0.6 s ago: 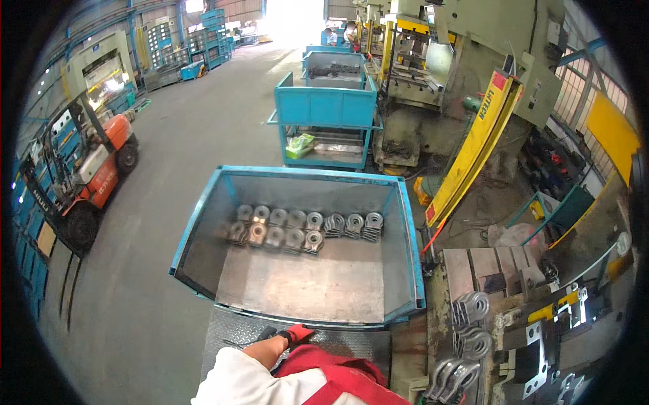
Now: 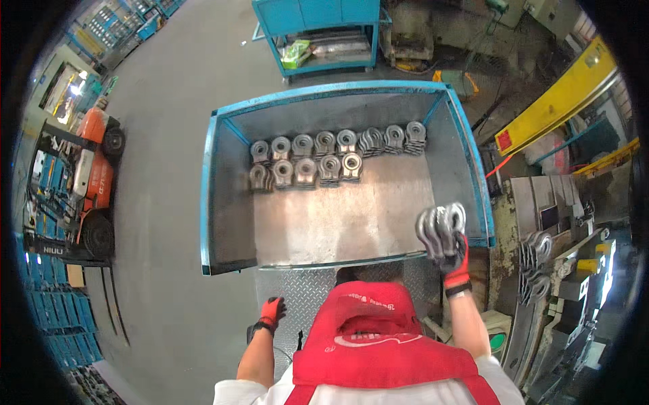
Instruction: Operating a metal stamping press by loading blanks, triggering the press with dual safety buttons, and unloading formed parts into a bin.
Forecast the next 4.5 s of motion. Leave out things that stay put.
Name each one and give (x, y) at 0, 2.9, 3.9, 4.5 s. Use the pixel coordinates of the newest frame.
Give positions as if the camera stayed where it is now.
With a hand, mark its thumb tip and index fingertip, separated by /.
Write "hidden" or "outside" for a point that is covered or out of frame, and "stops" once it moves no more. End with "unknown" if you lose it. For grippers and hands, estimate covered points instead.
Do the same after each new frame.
stack of formed steel brackets: (441, 232) (376, 167) stops
stack of formed steel brackets: (534, 287) (510, 311) (398, 167) (399, 165)
left hand: (281, 298)/(282, 299) (337, 244)/(336, 246) (322, 353)/(321, 351) (305, 302)/(307, 303)
right hand: (460, 235)/(445, 222) (509, 325)/(508, 311) (401, 170)/(395, 167) (404, 207)/(400, 210)

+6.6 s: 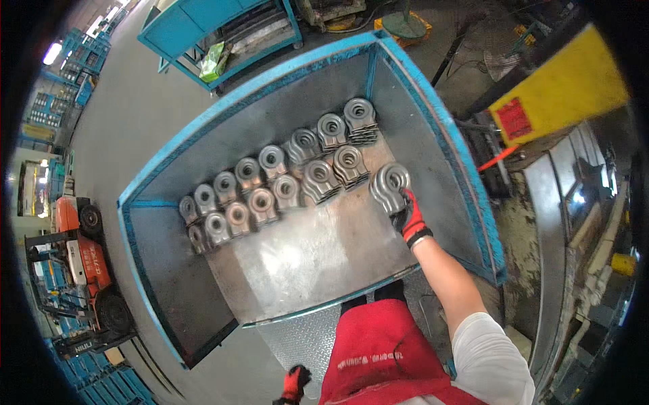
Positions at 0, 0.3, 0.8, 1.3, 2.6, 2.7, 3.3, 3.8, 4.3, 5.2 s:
stack of formed steel brackets: (390, 188) (387, 153) stops
left hand: (301, 367)/(304, 365) (326, 380)/(328, 383) (313, 360)/(316, 360) (275, 266)/(279, 266) (444, 379)/(441, 375) (444, 382)/(442, 379) outside outside outside outside
right hand: (407, 190)/(396, 186) (395, 156)/(387, 152) (380, 205)/(382, 211) (439, 335)/(436, 335) outside outside outside outside outside outside

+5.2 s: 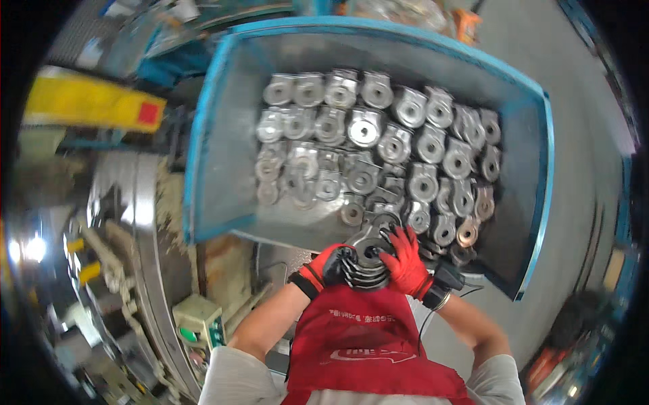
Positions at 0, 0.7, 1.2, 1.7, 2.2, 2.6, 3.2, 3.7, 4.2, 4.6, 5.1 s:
stack of steel ring blanks: (367, 259) (206, 305) (145, 266) (139, 268) stops
stack of steel ring blanks: hidden hidden hidden hidden hidden (351, 226) (345, 236) (365, 223) (375, 214) (374, 221) (372, 222)
left hand: (348, 251)/(355, 257) (207, 323)/(215, 295) (166, 275)/(169, 272) (156, 305)/(152, 293) (273, 249)/(279, 240) (349, 224)/(345, 223) (339, 228)/(340, 227) (354, 223)/(358, 228) (373, 223)/(380, 223) (375, 242)/(377, 242) (357, 232)/(359, 230)
right hand: (384, 268)/(378, 253) (220, 293)/(214, 251) (144, 266)/(144, 242) (142, 264)/(138, 236) (327, 243)/(336, 226) (387, 222)/(403, 211) (381, 228)/(383, 208) (385, 229)/(387, 218) (380, 222)/(388, 194) (382, 233)/(389, 214) (382, 236)/(382, 223)

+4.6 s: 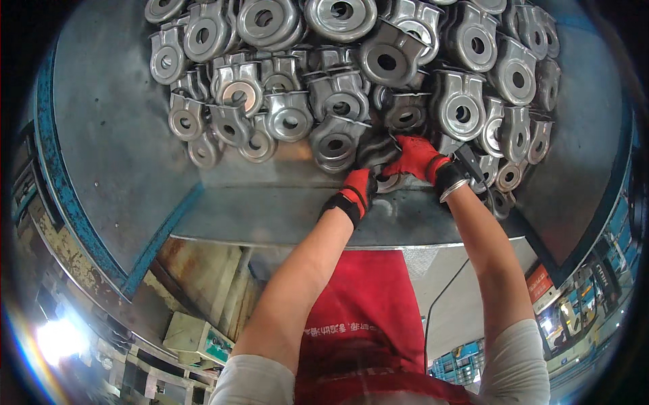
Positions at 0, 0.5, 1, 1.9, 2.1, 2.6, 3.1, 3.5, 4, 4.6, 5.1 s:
stack of steel ring blanks: (379, 160) (384, 180) (332, 156) (362, 203) (353, 291) (191, 386) (142, 335) (140, 339) (142, 345) stops
stack of steel ring blanks: hidden hidden hidden hidden hidden hidden hidden hidden (449, 159) (449, 159) (433, 153)
left hand: (379, 182)/(382, 179) (355, 183)/(357, 176) (343, 161)/(337, 149) (370, 238)/(328, 191) (360, 331)/(297, 285) (220, 383)/(205, 363) (148, 324)/(152, 320) (150, 330)/(152, 324) (188, 367)/(170, 352) (363, 260)/(369, 234) (422, 155)/(401, 127)
right hand: (392, 175)/(398, 142) (397, 194)/(394, 166) (351, 176)/(350, 128) (419, 204)/(402, 182) (423, 232)/(405, 214) (209, 373)/(192, 358) (159, 332)/(144, 327) (159, 334)/(146, 330) (206, 324)/(217, 301) (436, 218)/(431, 207) (440, 151)/(433, 152)

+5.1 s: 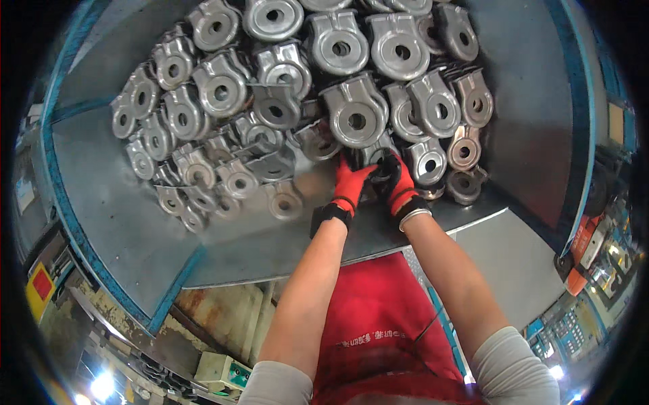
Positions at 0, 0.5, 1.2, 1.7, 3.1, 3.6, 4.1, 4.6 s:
stack of steel ring blanks: (375, 162) (354, 178) (352, 159) (360, 152) (262, 379) outside (201, 391) (207, 398)
left hand: (367, 167)/(341, 149) (356, 171)/(340, 152) (329, 174)/(337, 168) (345, 140)/(365, 137) outside/(240, 365) outside/(223, 402) (207, 380)/(208, 379) outside
right hand: (382, 156)/(376, 161) (368, 175)/(352, 175) (348, 138)/(354, 81) (357, 129)/(353, 77) (293, 367)/(285, 350) outside outside/(217, 404) (194, 376)/(187, 363)

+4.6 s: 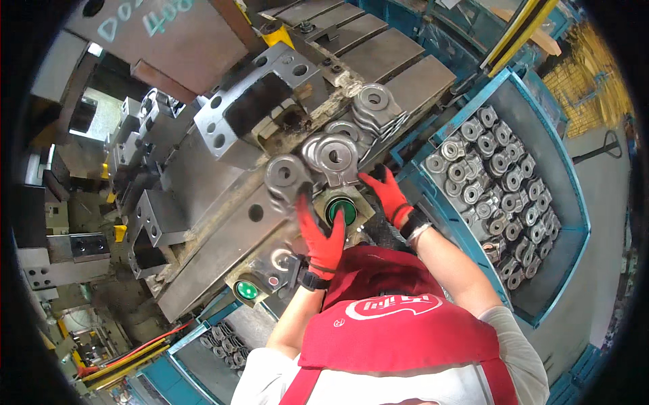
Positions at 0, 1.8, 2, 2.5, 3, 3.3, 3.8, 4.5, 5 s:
stack of steel ring blanks: hidden (492, 252) (492, 252) (482, 260) (476, 256) (483, 254) (478, 257) (475, 253) (506, 257)
left hand: (336, 213)/(302, 193) (474, 244)/(474, 238) (487, 241)/(483, 240) (477, 242)/(475, 246) (471, 240)/(464, 239) (482, 244)/(477, 241) (478, 245)/(475, 248) (477, 237)/(477, 241) (512, 252)/(495, 234)
right hand: (368, 179)/(369, 168) (485, 258)/(484, 254) (497, 256)/(500, 255) (494, 242)/(498, 244) (483, 275)/(489, 261) (484, 266)/(488, 260) (484, 260)/(494, 257) (486, 252)/(481, 252) (515, 261)/(509, 258)

